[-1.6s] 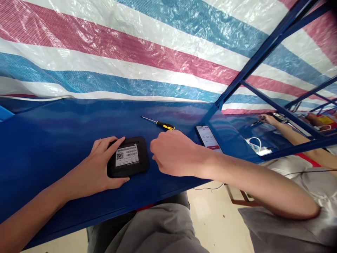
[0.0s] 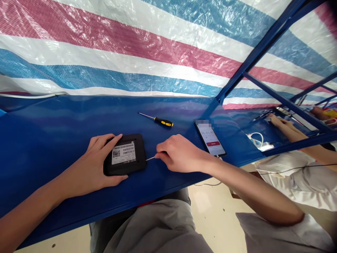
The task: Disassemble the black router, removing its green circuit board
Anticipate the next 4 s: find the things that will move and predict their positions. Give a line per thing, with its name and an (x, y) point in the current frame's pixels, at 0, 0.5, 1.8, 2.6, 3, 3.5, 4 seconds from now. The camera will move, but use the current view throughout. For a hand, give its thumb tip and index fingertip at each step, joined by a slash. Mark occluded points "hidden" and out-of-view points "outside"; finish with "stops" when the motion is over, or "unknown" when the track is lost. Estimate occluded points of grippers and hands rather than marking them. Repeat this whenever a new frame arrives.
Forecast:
right hand: (158, 155)/(164, 162) (157, 157)/(163, 162) (153, 157)/(165, 164) (152, 157)/(163, 166) (153, 158)/(162, 167) (162, 161)/(158, 165) (155, 156)/(165, 161)

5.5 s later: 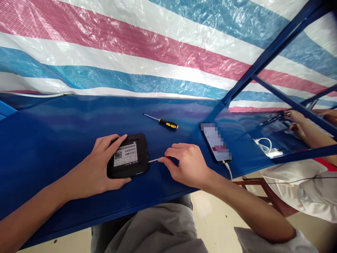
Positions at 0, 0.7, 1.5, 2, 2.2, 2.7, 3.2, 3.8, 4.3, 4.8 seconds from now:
right hand: (160, 158)/(167, 163) (160, 157)/(169, 164) (161, 156)/(170, 164) (163, 157)/(170, 163) (164, 156)/(171, 164) (162, 158)/(170, 165) (166, 161)/(172, 168) (166, 158)/(173, 166) (165, 156)/(172, 160) (171, 158)/(174, 165)

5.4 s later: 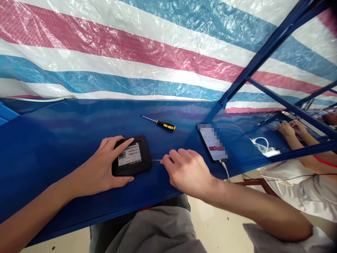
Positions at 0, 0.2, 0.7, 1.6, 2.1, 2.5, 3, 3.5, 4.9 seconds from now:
left hand: (132, 174)/(134, 139) (134, 174)/(133, 139) (134, 173)/(133, 139) (134, 173)/(133, 140) (133, 172)/(133, 139) (134, 172)/(134, 139) (131, 175)/(133, 138) (122, 182)/(115, 137) (118, 178)/(111, 128)
right hand: (170, 159)/(171, 167) (168, 159)/(172, 168) (166, 164)/(170, 175) (165, 163)/(164, 168) (165, 161)/(163, 165) (165, 158)/(165, 163) (162, 156)/(168, 161) (171, 154)/(167, 161) (162, 156)/(164, 162)

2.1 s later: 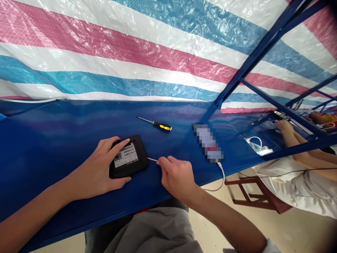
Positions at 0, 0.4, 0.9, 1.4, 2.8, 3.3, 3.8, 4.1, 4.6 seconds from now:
left hand: (130, 175)/(129, 141) (130, 174)/(130, 141) (127, 177)/(129, 139) (118, 184)/(111, 139) (114, 180)/(106, 129) (115, 177)/(110, 134) (116, 183)/(114, 136) (119, 182)/(117, 137) (123, 181)/(122, 139)
right hand: (162, 162)/(159, 167) (162, 159)/(161, 164) (158, 157)/(165, 162) (168, 155)/(164, 162) (158, 157)/(160, 163) (157, 158)/(160, 167) (158, 160)/(160, 167) (161, 160)/(164, 167) (160, 162)/(168, 171)

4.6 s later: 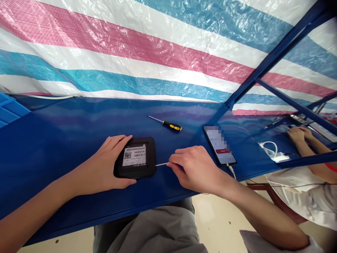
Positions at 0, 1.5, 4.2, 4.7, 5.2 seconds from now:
left hand: (133, 178)/(132, 136) (144, 175)/(146, 137) (145, 178)/(146, 140) (146, 174)/(148, 140) (146, 177)/(146, 140)

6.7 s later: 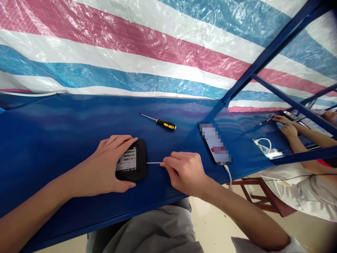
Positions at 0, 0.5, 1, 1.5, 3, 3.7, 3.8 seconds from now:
black router with white label: (128, 160) (127, 161) (125, 162) (124, 161) (126, 161) (123, 172) (126, 170)
left hand: (134, 179)/(137, 140) (133, 180)/(137, 141) (126, 183)/(136, 139) (128, 182)/(136, 140) (129, 177)/(137, 142) (136, 176)/(142, 148) (134, 175)/(141, 145)
right hand: (163, 161)/(169, 171) (163, 161)/(165, 170) (162, 166)/(167, 176) (163, 170)/(166, 177) unknown

